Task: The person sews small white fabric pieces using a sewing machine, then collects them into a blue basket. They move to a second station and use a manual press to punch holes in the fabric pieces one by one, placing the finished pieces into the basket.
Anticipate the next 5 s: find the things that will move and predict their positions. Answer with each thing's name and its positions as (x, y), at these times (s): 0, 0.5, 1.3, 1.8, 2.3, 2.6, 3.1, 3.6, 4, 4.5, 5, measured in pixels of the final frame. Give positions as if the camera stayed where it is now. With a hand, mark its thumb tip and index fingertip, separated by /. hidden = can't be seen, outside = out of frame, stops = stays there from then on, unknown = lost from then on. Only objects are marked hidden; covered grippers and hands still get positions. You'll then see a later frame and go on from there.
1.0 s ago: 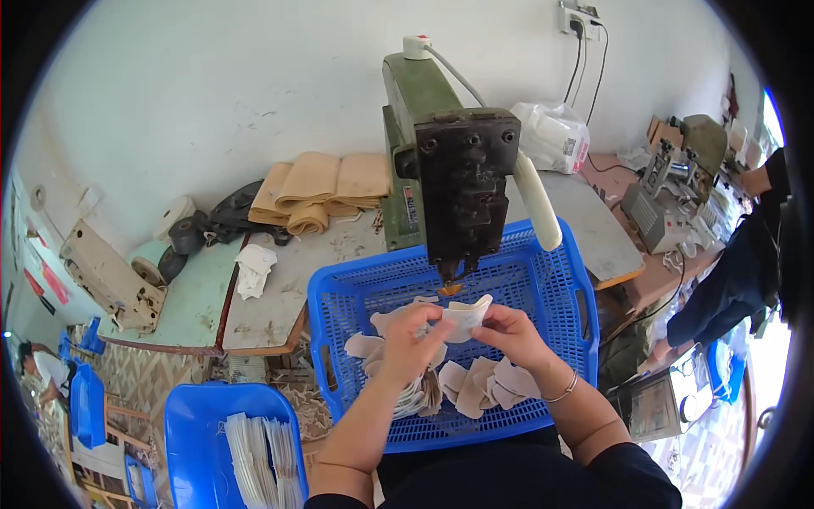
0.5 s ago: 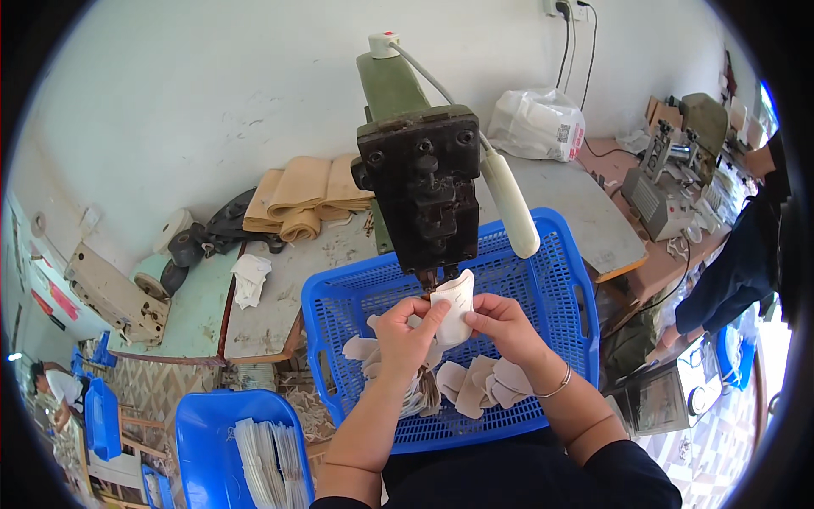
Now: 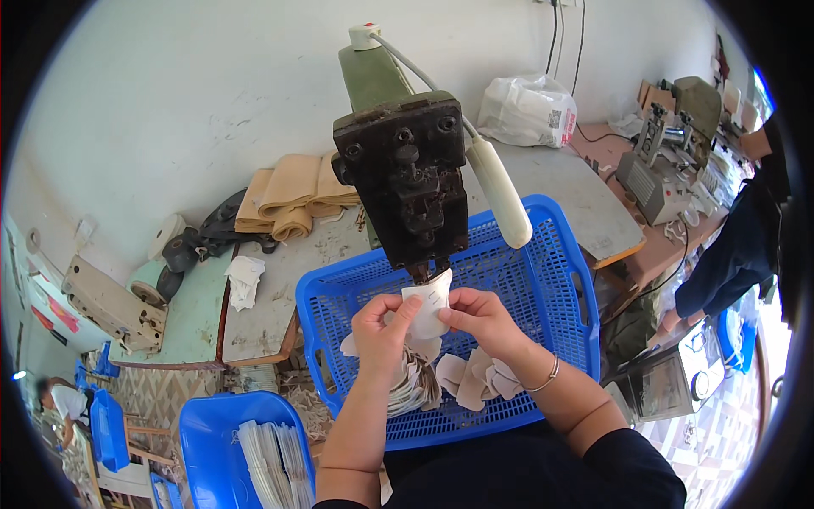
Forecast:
white fabric piece: (429, 305) (407, 313) (439, 311) (446, 308) (449, 306) (446, 305) (451, 289) (430, 324) (412, 314) (408, 296) (407, 304)
left hand: (416, 300)/(411, 307) (393, 307)/(389, 310) (421, 304)/(420, 306) (424, 306)/(426, 308) (426, 305)/(428, 308) (423, 307)/(426, 307) (434, 307)/(437, 307) (392, 322)/(386, 309) (428, 316)/(412, 303) (412, 299)/(394, 267) (415, 304)/(393, 283)
right hand: (443, 313)/(436, 308) (420, 322)/(413, 319) (452, 316)/(447, 301) (461, 309)/(459, 296) (459, 306)/(458, 295) (459, 302)/(455, 291) (458, 285)/(452, 266) (468, 320)/(457, 297) (443, 314)/(442, 307) (430, 299)/(435, 307) (433, 295)/(435, 305)

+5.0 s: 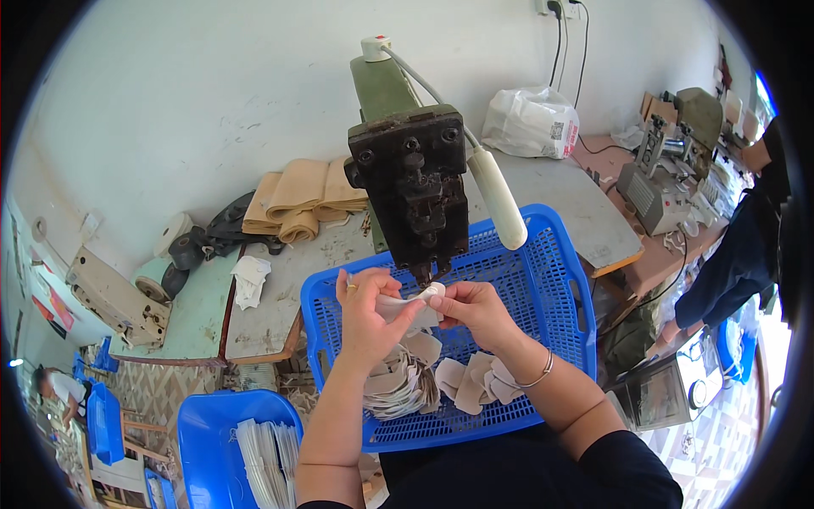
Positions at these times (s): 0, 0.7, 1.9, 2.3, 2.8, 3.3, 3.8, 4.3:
white fabric piece: (410, 303) (443, 307) (429, 314) (402, 334) (241, 264) (252, 275) stops
white fabric piece: (505, 374) (505, 374) (505, 374) (505, 374) (505, 374) (503, 370) (478, 347) (464, 328)
left hand: (417, 306)/(397, 285) (434, 309)/(428, 313) (406, 312)/(409, 309) (407, 341)/(398, 326) (236, 255)/(233, 260) (348, 324)/(345, 319) (463, 364)/(454, 341) (447, 329)/(441, 323)
right hand: (434, 298)/(436, 308) (452, 307)/(445, 303) (442, 306)/(440, 311) (431, 333)/(428, 325) (484, 365)/(484, 361) (494, 393)/(494, 380) (505, 343)/(496, 339) (476, 320)/(472, 314)

